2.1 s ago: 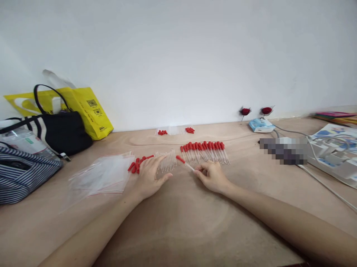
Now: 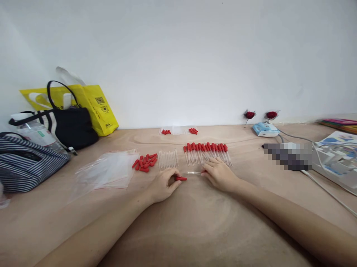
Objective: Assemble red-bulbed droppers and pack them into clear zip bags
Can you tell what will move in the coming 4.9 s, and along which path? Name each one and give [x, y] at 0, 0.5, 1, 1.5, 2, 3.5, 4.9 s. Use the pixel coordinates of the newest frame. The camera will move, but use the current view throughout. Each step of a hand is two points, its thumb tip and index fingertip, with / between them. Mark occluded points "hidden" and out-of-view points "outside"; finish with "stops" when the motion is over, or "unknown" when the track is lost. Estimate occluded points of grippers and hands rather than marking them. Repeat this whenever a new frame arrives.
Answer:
red rubber bulb: [181, 179] [183, 176] [182, 174] [178, 172] [181, 177] [182, 146] [179, 149]
left hand: [180, 182]/[181, 180] [182, 180]/[186, 170] [181, 176]/[185, 176] [181, 175]/[183, 175] [183, 179]/[184, 181] [150, 167]/[148, 162] [166, 174]/[167, 175]
right hand: [202, 173]/[205, 175] [199, 177]/[196, 175] [199, 175]/[198, 176] [195, 180]/[191, 178] [199, 178]/[192, 179] [182, 154]/[182, 152] [180, 152]/[181, 153]

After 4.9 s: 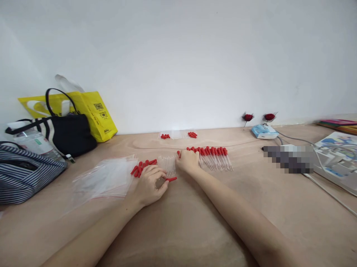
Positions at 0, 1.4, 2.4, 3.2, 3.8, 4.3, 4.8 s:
red rubber bulb: [172, 179] [185, 182] [184, 185] [183, 186] [182, 159] [182, 153] hidden
clear glass dropper tube: hidden [193, 182] [191, 184] [191, 186] [192, 168] hidden hidden
left hand: [166, 181]/[167, 181] [183, 182]/[188, 182] [186, 186]/[188, 188] [186, 187]/[187, 188] [167, 170]/[166, 160] [150, 164]/[150, 163] [147, 165]/[145, 161]
right hand: [180, 156]/[182, 158] [201, 185]/[196, 185] [202, 183]/[193, 185] [195, 185]/[191, 188] [197, 173]/[195, 175] [186, 160]/[187, 162] [176, 163]/[179, 164]

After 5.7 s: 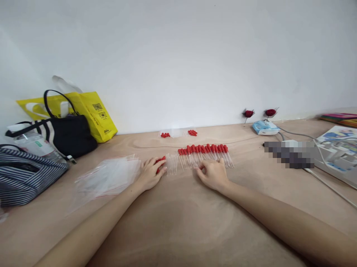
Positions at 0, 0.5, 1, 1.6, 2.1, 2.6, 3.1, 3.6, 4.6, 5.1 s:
red rubber bulb: hidden hidden hidden [162, 158] [184, 179] [185, 180] [182, 175] [180, 175] [185, 183] [183, 182]
clear glass dropper tube: [196, 168] [204, 168] [195, 173] [193, 178] [197, 175] [195, 176] [193, 176] [190, 178] [190, 183] [193, 182]
left hand: [165, 167]/[167, 162] [162, 166]/[162, 160] [154, 155]/[156, 155] [168, 157]/[168, 158] [185, 180]/[188, 178] [187, 181]/[190, 179] [184, 176]/[185, 177] [183, 176]/[184, 176] [186, 183]/[188, 186] [182, 181]/[186, 184]
right hand: [197, 167]/[202, 172] [206, 172]/[210, 176] [203, 179]/[207, 182] [201, 181]/[198, 178] [206, 174]/[206, 177] [203, 179]/[200, 177] [201, 177]/[200, 180] [197, 185]/[194, 185] [195, 181]/[195, 186] [198, 184]/[198, 185]

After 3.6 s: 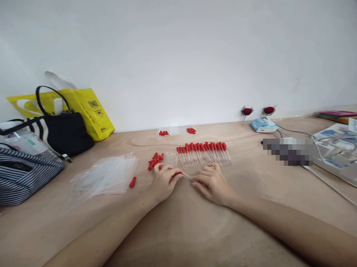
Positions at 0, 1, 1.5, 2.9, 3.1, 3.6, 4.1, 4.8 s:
red rubber bulb: [178, 174] [183, 181] [181, 181] hidden hidden hidden hidden hidden
red rubber bulb: [133, 182] [133, 182] [133, 182] hidden [146, 172] [172, 183] [176, 177] [178, 178]
left hand: [181, 174]/[182, 174] [184, 181]/[186, 184] [180, 179]/[184, 183] [132, 177]/[138, 173] [146, 175]/[152, 170] [173, 181]/[171, 183] [180, 179]/[181, 173] [180, 179]/[183, 179]
right hand: [195, 183]/[193, 183] [193, 179]/[193, 185] [196, 182]/[196, 184] [177, 164]/[180, 166] [176, 165]/[179, 166] [186, 162]/[189, 164] [202, 175]/[199, 175] [200, 176]/[199, 178]

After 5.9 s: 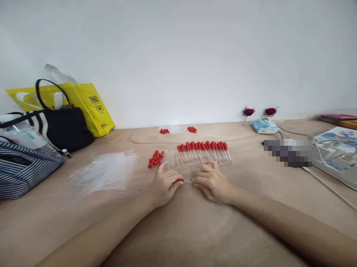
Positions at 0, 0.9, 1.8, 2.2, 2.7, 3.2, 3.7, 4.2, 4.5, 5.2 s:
red rubber bulb: [181, 181] [178, 181] [197, 145] hidden hidden hidden hidden hidden hidden hidden
red rubber bulb: hidden hidden hidden hidden hidden [155, 164] [178, 181] [181, 175] [181, 176] [181, 183]
clear glass dropper tube: hidden hidden hidden hidden hidden [188, 155] [196, 175] [191, 178] [189, 177] [189, 183]
left hand: [182, 180]/[184, 184] [183, 181]/[183, 184] [161, 164]/[160, 157] [162, 166]/[160, 159] [159, 163]/[156, 162] [158, 164]/[157, 165] [177, 183]/[180, 178] [181, 177]/[185, 176] [181, 177]/[184, 178] [183, 184]/[185, 186]
right hand: [196, 183]/[196, 188] [193, 182]/[190, 184] [197, 148]/[197, 147] [191, 149]/[192, 148] [180, 157]/[181, 158] [193, 159]/[194, 159] [204, 177]/[202, 178] [197, 180]/[195, 182] [196, 180]/[193, 182] [196, 184]/[193, 186]

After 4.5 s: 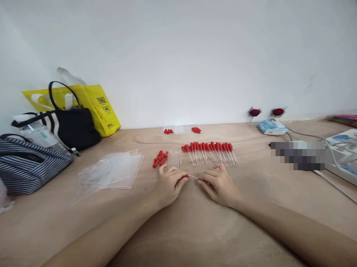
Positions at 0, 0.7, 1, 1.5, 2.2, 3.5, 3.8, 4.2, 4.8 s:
red rubber bulb: [185, 177] [186, 183] [186, 184] [187, 183] [192, 146] hidden hidden hidden hidden
clear glass dropper tube: [194, 177] [193, 183] [194, 184] [193, 183] [195, 155] hidden hidden hidden hidden
red rubber bulb: hidden hidden hidden hidden hidden [177, 171] [188, 184] [193, 184] [185, 177]
clear glass dropper tube: hidden hidden hidden hidden hidden hidden [203, 170] [199, 181] [195, 178]
left hand: [186, 178]/[189, 179] [188, 184]/[189, 187] [189, 185]/[191, 188] [188, 184]/[191, 186] [163, 164]/[163, 158] [172, 171]/[172, 170] [183, 186]/[185, 184] [190, 186]/[195, 184] [186, 178]/[188, 178]
right hand: [201, 181]/[198, 183] [201, 184]/[197, 187] [199, 185]/[196, 187] [199, 184]/[195, 185] [196, 153]/[195, 150] [189, 155]/[190, 154] [212, 172]/[206, 169] [209, 182]/[204, 184] [203, 184]/[198, 184]

